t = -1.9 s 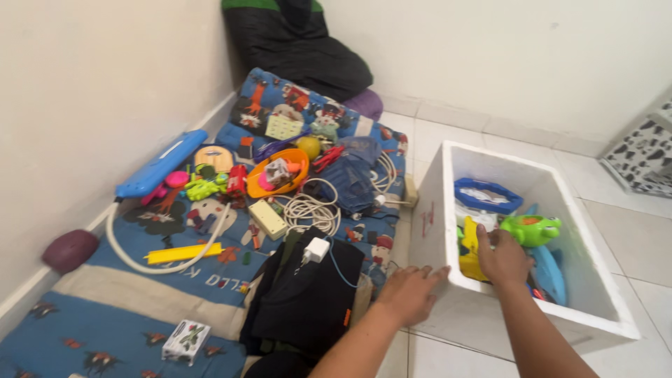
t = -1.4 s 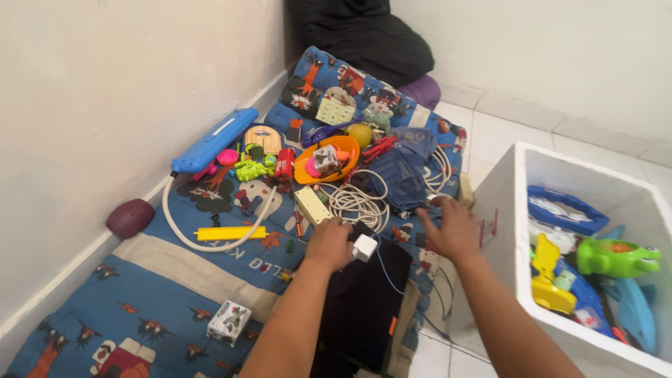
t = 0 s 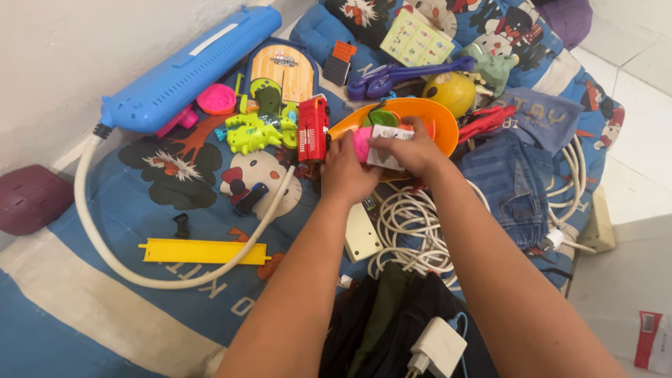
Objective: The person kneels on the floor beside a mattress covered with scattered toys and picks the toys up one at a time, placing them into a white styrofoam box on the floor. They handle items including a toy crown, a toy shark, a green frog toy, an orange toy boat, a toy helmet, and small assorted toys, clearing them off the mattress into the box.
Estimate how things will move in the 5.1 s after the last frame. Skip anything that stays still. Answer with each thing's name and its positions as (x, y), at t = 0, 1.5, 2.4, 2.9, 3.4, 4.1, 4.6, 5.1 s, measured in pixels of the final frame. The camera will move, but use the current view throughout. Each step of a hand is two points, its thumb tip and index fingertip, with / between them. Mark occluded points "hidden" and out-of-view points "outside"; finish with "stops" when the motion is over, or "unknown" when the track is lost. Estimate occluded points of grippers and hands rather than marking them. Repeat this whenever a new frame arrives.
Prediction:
orange toy boat: (418, 128) (487, 271) outside outside outside outside stops
pink plastic mold cup: (363, 144) (306, 241) stops
small white printed carton: (390, 146) (388, 237) stops
left hand: (379, 170)/(347, 131) (481, 306)/(487, 267) outside outside outside outside outside outside
right hand: (376, 144)/(406, 124) (469, 311)/(458, 299) outside outside outside outside outside outside

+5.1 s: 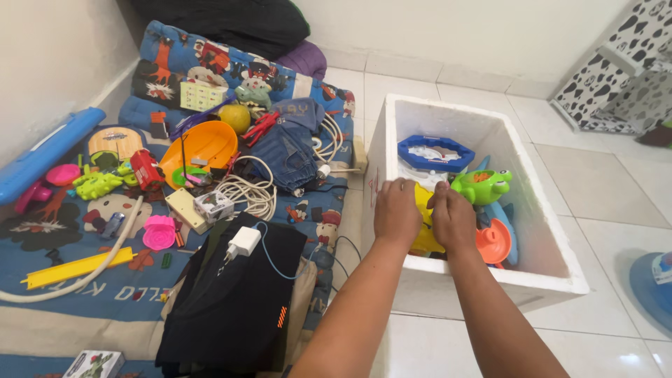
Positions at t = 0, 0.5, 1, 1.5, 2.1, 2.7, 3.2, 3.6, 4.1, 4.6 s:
small toy figure with pink stick: (195, 180) (195, 180) (195, 180) (195, 180) (196, 184) (195, 184) (193, 180) (200, 179) (252, 171) (360, 181)
green plastic mold cup: (197, 173) (197, 173) (197, 173) (197, 173) (202, 178) (209, 176) (228, 181) (226, 183) stops
left hand: (410, 199)/(414, 185) (383, 227)/(385, 222) (262, 226)/(265, 222) (188, 215)/(190, 209) (186, 194)/(186, 176) (186, 199)/(187, 184) (193, 193)/(192, 181) (191, 183)/(189, 177) (244, 176)/(237, 167) (353, 189)/(346, 172)
right hand: (442, 183)/(431, 208) (404, 181)/(412, 192) (276, 203)/(290, 200) (194, 203)/(204, 181) (191, 191)/(191, 170) (195, 188)/(198, 167) (194, 174)/(198, 169) (205, 170)/(212, 168) (262, 163)/(267, 162) (374, 170)/(376, 171)

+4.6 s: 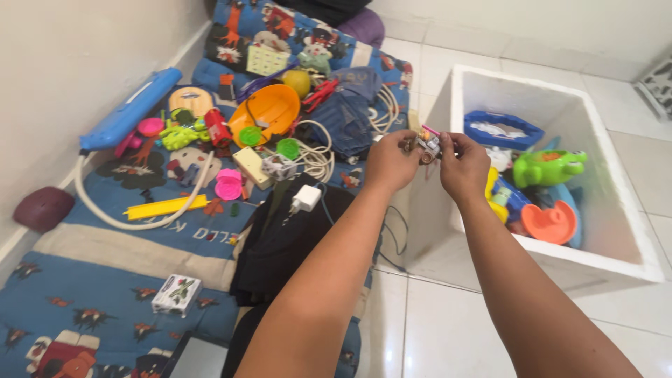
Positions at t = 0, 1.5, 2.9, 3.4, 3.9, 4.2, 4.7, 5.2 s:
small toy figure with pink stick: (427, 144) (538, 189) hidden hidden hidden hidden hidden hidden
yellow plastic toy: (495, 196) (495, 196) (498, 182) (489, 188) stops
left hand: (420, 151)/(414, 134) (515, 189)/(516, 179) (506, 181)/(501, 182) (514, 179)/(506, 183) (476, 221)/(469, 197) (375, 189)/(368, 185) (254, 190)/(249, 186) (224, 191)/(219, 197)
right hand: (443, 134)/(444, 136) (557, 179)/(553, 181) (543, 173)/(538, 183) (526, 170)/(532, 185) (472, 165)/(481, 174) (454, 165)/(466, 166) (284, 174)/(291, 163) (231, 183)/(222, 164)

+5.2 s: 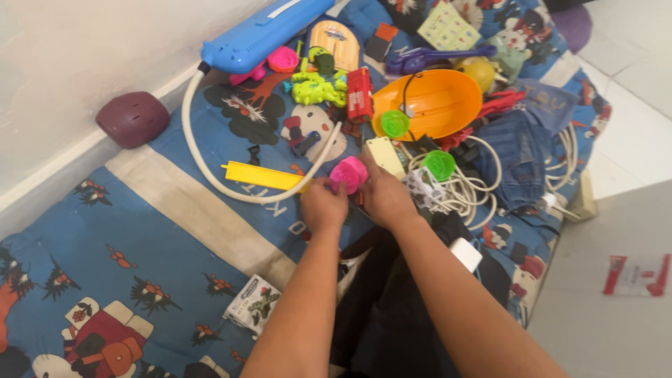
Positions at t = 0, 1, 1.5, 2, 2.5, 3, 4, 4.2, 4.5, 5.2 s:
pink plastic mold cup: (349, 174) (374, 181) (452, 199) (618, 274) outside outside outside outside outside outside
left hand: (343, 183)/(333, 186) (382, 184)/(361, 171) (466, 206)/(450, 186) (661, 294)/(624, 258) outside outside outside outside outside outside
right hand: (363, 185)/(362, 156) (393, 189)/(383, 183) (471, 206)/(452, 195) (639, 275)/(605, 262) outside outside outside outside outside outside

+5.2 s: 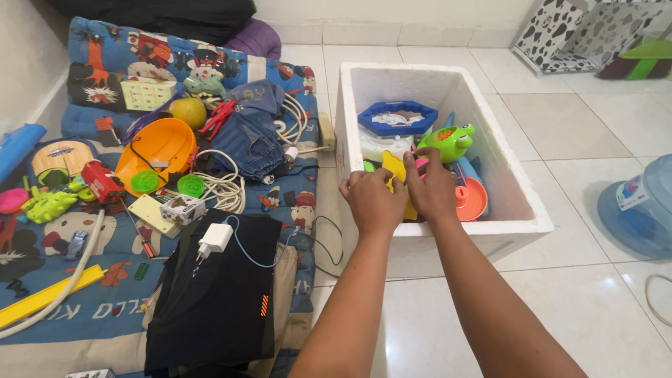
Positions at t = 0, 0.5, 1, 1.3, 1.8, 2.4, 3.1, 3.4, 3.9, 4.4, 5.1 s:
green plastic mold cup: (191, 186) (191, 186) (191, 186) (191, 186) (190, 182) (168, 171) (150, 177) (166, 172) (231, 164) (336, 161) (400, 163)
green plastic mold cup: (145, 182) (145, 182) (145, 182) (145, 182) (145, 182) (144, 179) (143, 180) (158, 175) (225, 169) (333, 166) (398, 166)
yellow plastic toy: (396, 176) (395, 198) stops
left hand: (396, 180)/(391, 179) (389, 204)/(388, 193) (233, 228)/(231, 219) (173, 245)/(169, 238) (156, 219)/(154, 213) (136, 189)/(134, 192) (123, 184)/(125, 186) (135, 176)/(134, 179) (203, 165)/(200, 164) (318, 159)/(313, 157) (390, 169)/(381, 153)
right hand: (406, 159)/(419, 156) (382, 181)/(387, 177) (242, 223)/(251, 210) (189, 239)/(194, 223) (190, 191)/(187, 179) (164, 169)/(159, 156) (147, 176)/(157, 170) (160, 177)/(169, 166) (221, 171)/(227, 166) (337, 161)/(341, 161) (410, 163)/(413, 163)

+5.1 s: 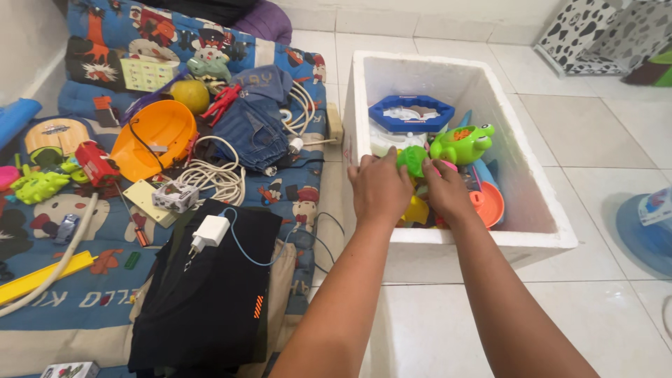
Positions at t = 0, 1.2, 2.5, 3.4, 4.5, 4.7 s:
green plastic mold cup: (413, 162) (422, 169) (416, 167) (423, 169) (411, 177) (411, 177)
green plastic mold cup: (411, 165) (414, 175) (411, 171) (418, 175) (408, 192) (408, 192)
left hand: (404, 168)/(394, 150) (412, 188)/(398, 186) (410, 185)/(400, 173) (407, 180)/(402, 168) (217, 207)/(210, 198) (186, 204)/(178, 195)
right hand: (424, 162)/(427, 161) (436, 168)/(444, 169) (420, 176)/(435, 148) (421, 160)/(433, 158) (253, 185)/(257, 175) (216, 193)/(220, 183)

